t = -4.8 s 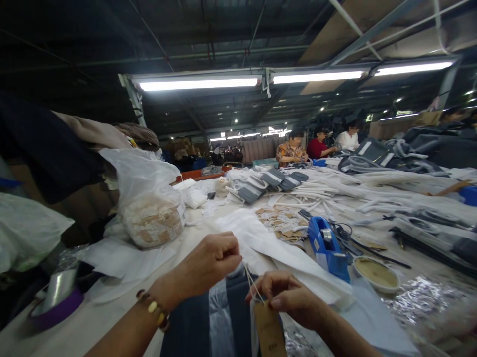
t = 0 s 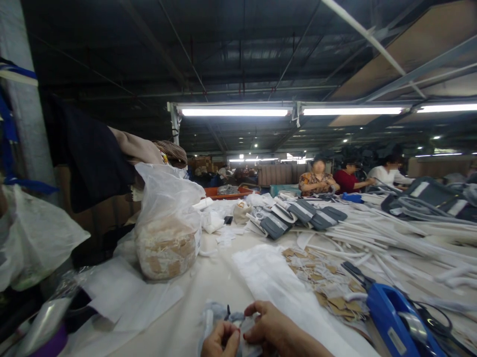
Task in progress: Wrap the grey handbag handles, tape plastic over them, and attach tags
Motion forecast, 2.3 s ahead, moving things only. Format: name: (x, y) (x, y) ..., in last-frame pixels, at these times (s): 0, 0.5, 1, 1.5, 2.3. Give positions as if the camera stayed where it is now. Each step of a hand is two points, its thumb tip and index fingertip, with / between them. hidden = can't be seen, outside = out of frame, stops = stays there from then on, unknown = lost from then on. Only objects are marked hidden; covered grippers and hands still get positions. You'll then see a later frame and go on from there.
grey handbag: (242, 345) (242, 349) outside outside (251, 348)
right hand: (250, 341)/(243, 315) (247, 343)/(243, 310) (245, 334)/(236, 315) (251, 315)/(244, 312) (241, 284)/(243, 294)

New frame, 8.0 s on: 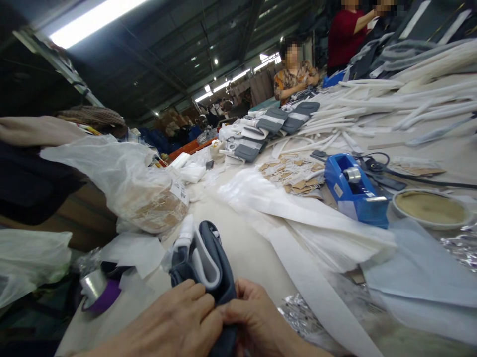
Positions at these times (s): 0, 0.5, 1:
grey handbag: (209, 288) (198, 303) (190, 314)
left hand: (216, 330)/(212, 342) (188, 292)/(187, 305) (190, 278)/(184, 278)
right hand: (219, 315)/(232, 304) (210, 318)/(222, 299) (220, 302)/(220, 280)

